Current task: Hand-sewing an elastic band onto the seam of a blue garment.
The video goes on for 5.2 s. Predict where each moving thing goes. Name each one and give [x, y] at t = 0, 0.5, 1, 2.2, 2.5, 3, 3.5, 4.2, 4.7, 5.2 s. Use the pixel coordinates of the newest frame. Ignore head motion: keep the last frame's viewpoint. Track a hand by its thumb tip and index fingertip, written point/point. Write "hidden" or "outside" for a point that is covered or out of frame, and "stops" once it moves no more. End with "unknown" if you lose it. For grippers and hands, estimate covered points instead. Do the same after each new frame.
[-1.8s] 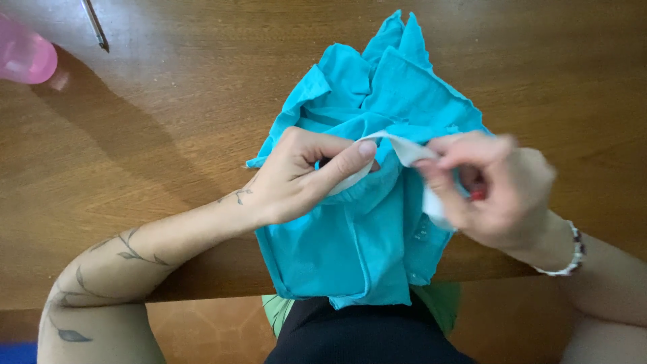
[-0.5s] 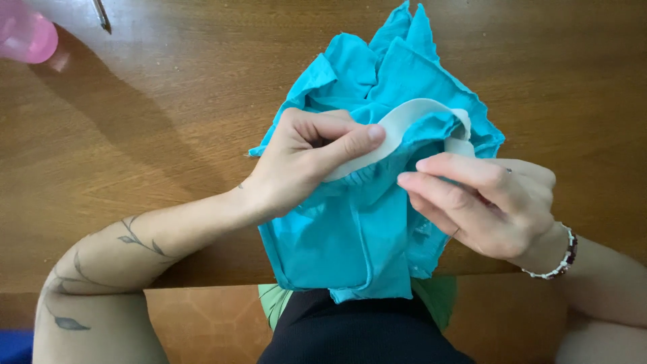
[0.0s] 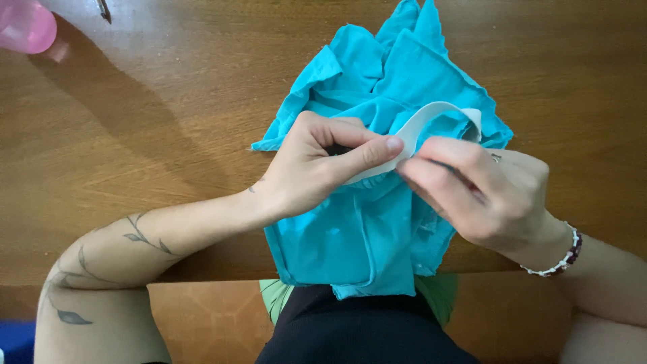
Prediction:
turquoise garment: [372, 172] [373, 173] [379, 172] [380, 178] [382, 180] [377, 181] [377, 187] [377, 166] [378, 166] [383, 165]
white elastic band: [417, 121] [410, 107] [412, 102] [403, 116] [402, 109] [408, 125] [408, 117] [416, 124] [423, 119] [416, 128]
red-handled seam ripper: [477, 194] [448, 218] hidden hidden [466, 175] hidden hidden hidden hidden hidden
left hand: [393, 147]/[386, 172] [384, 131]/[388, 145] [383, 127]/[392, 141] [386, 165]/[365, 174] [387, 152]/[364, 157] [387, 161]/[378, 171] [384, 153]/[379, 162] [377, 186]/[371, 181] [379, 184]/[372, 181] [380, 177]/[373, 178]
right hand: [402, 168]/[405, 158] [412, 215]/[424, 215] [417, 208]/[427, 220] [415, 178]/[412, 195] [420, 166]/[415, 151] [377, 182]/[403, 193] [394, 179]/[392, 186] outside outside [421, 104]/[412, 61]

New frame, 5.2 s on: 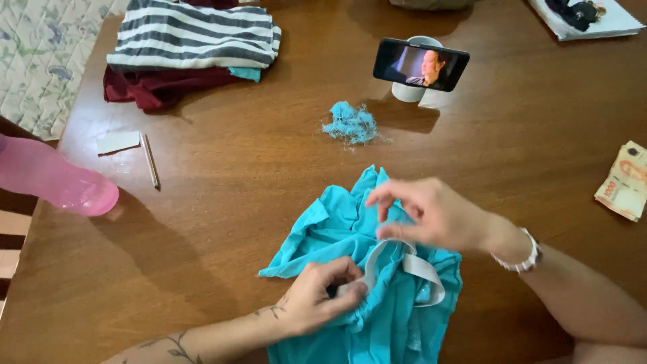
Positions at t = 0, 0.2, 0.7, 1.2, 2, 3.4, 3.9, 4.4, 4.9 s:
turquoise garment: [364, 278] [362, 287] [362, 286] [360, 277] [346, 278] [352, 276] [352, 281] [354, 280] [360, 279]
white elastic band: [382, 248] [363, 252] [366, 250] [358, 253] [347, 250] [352, 252] [349, 253] [354, 257] [360, 257]
red-handled seam ripper: hidden hidden [445, 263] [445, 253] [420, 253] [388, 267] [396, 261] [418, 241] [428, 293]
left hand: [363, 288]/[358, 290] [356, 267]/[348, 279] [370, 286]/[365, 265] [347, 274]/[338, 266] [357, 276]/[366, 271] [362, 272]/[350, 290] [363, 273]/[365, 285] [372, 288]/[376, 283] [376, 291]/[380, 280]
right hand: [378, 235]/[368, 208] [389, 297]/[365, 234] [401, 281]/[395, 246] [411, 269]/[404, 269] [418, 258]/[391, 248] [395, 273]/[394, 268] [391, 265]/[388, 257] [408, 244]/[412, 232] [393, 289]/[392, 272]

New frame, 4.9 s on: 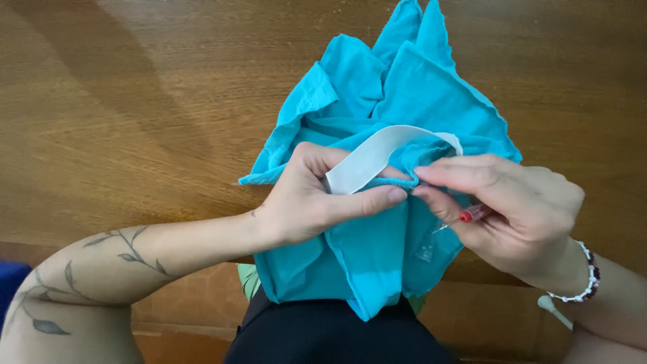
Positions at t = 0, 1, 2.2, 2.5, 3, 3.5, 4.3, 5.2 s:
turquoise garment: [374, 174] [363, 178] [362, 175] [364, 179] [364, 172] [368, 174] [347, 197] [346, 189]
white elastic band: [384, 143] [370, 141] [366, 106] [377, 107] [371, 111] [373, 112] [356, 148] [357, 123]
red-handled seam ripper: [468, 215] [478, 188] hidden outside hidden hidden [440, 190] [425, 176]
left hand: [394, 199]/[403, 182] [382, 182]/[371, 179] [363, 152]/[323, 148] [362, 147]/[341, 149] [358, 150]/[342, 158] [359, 153]/[340, 160] [367, 188]/[352, 188] [359, 176]/[359, 158]
right hand: [417, 196]/[424, 174] [427, 178]/[427, 189] outside outside outside outside [387, 184]/[381, 163] outside

